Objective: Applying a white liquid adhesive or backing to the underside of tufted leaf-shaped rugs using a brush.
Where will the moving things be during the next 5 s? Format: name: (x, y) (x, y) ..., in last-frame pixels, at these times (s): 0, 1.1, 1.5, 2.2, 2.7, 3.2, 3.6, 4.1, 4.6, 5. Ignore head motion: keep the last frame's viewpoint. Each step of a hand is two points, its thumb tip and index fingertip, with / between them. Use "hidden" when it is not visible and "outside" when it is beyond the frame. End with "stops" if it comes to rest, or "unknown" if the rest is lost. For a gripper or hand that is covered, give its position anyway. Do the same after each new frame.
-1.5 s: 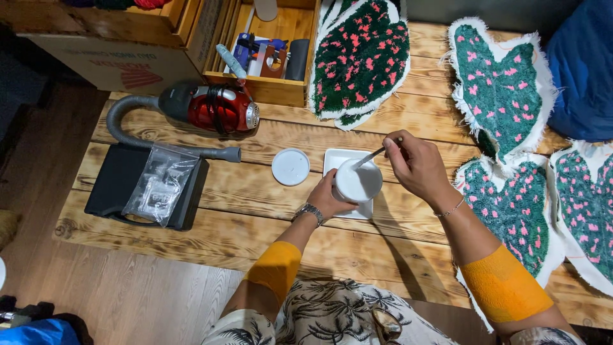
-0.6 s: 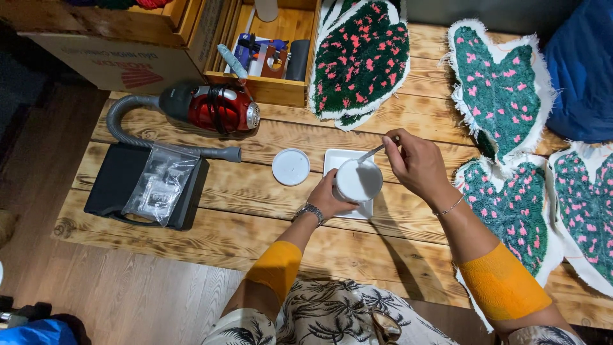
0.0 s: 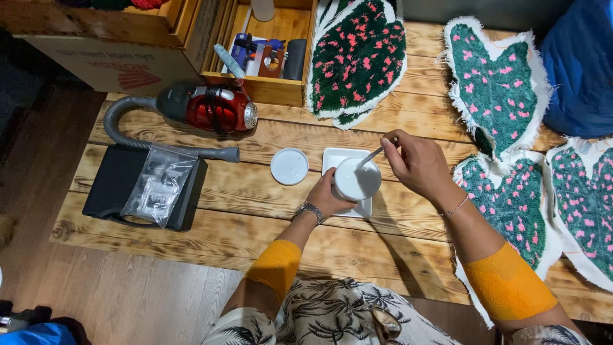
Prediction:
thin metal stirring tool: (374, 155) (366, 171) (362, 174) (361, 173) (364, 179) stops
right hand: (383, 144)/(386, 143) (369, 170)/(370, 167) (362, 171)/(363, 172) (361, 171)/(360, 170) (364, 175)/(364, 175) (367, 174)/(368, 174) stops

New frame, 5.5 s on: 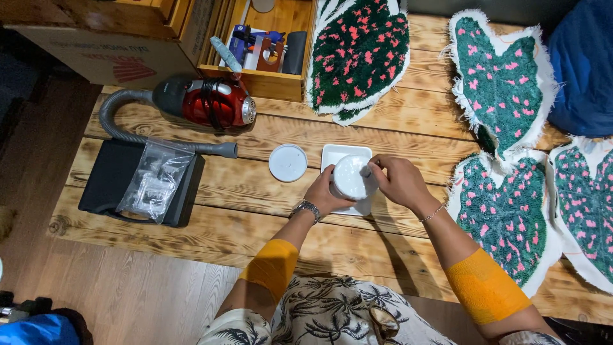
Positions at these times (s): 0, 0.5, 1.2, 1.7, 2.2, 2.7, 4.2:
right hand: (371, 165)/(371, 165) (373, 159)/(371, 160) (372, 158)/(373, 161) (382, 150)/(380, 152) (378, 153)/(377, 156) (375, 162)/(375, 166) (376, 159)/(375, 158)

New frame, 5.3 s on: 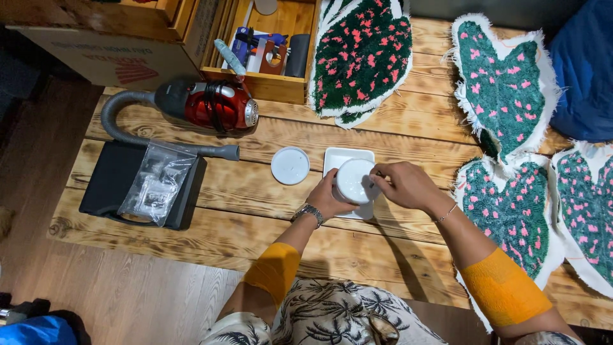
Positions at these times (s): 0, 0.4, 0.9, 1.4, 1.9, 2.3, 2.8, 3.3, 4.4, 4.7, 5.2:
thin metal stirring tool: (373, 181) (368, 167) (362, 172) (364, 172) (365, 174) (369, 184) (366, 183) (364, 183) (354, 176) (369, 183) (366, 185)
right hand: (373, 178)/(374, 177) (364, 167)/(364, 165) (360, 173)/(359, 172) (362, 172)/(361, 171) (361, 175)/(360, 173) (371, 180)/(371, 178) (365, 178)/(367, 175) (364, 177)/(364, 175) (355, 176)/(354, 174) (365, 178)/(367, 176) (365, 177)/(366, 177)

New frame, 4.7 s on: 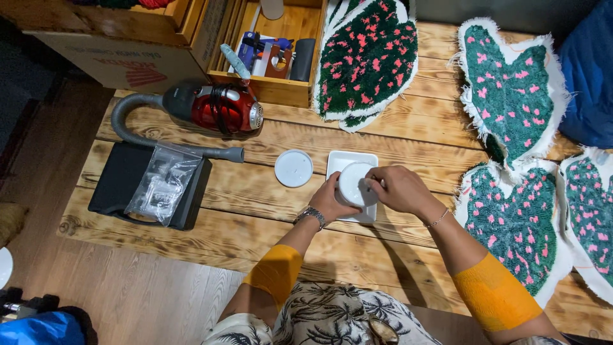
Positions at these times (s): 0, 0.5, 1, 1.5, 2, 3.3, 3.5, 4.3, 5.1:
thin metal stirring tool: (371, 186) (368, 188) (366, 184) (363, 184) (362, 178) (365, 177) (375, 174) (368, 172) (372, 186)
left hand: (360, 214)/(344, 172) (360, 214)/(343, 173) (359, 213)/(343, 173) (360, 213)/(342, 172) (359, 214)/(340, 171) (352, 213)/(333, 182) stops

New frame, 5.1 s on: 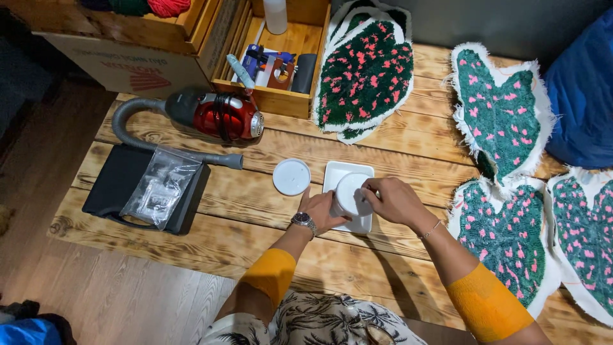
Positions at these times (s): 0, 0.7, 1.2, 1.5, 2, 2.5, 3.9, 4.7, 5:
thin metal stirring tool: (367, 196) (366, 183) (368, 184) (362, 187) (362, 182) (362, 183) (371, 181) (369, 181) (369, 192)
right hand: (365, 190)/(366, 188) (367, 184)/(366, 181) (369, 183)/(370, 179) (361, 184)/(360, 184) (363, 181)/(362, 179) (360, 182)/(360, 180) (372, 180)/(372, 179) (375, 177)/(372, 180) (373, 183)/(371, 185)

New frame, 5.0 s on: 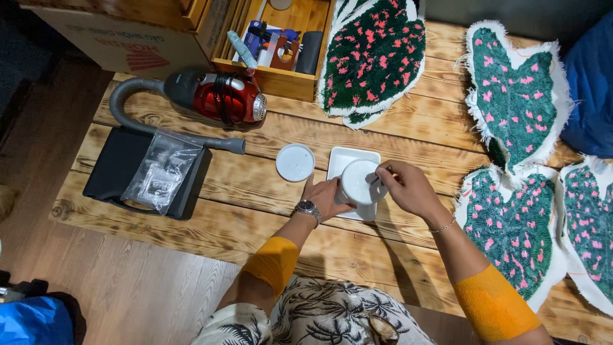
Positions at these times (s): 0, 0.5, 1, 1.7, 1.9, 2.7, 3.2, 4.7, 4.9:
thin metal stirring tool: (376, 179) (377, 171) (378, 178) (377, 182) (373, 167) (364, 170) (370, 179) (364, 175) (378, 174)
right hand: (381, 170)/(379, 172) (382, 166)/(380, 169) (383, 170)/(383, 170) (380, 172)/(381, 173) (378, 162)/(377, 164) (365, 172)/(362, 169) (367, 179)/(367, 177) (367, 178)/(366, 175) (380, 175)/(382, 172)

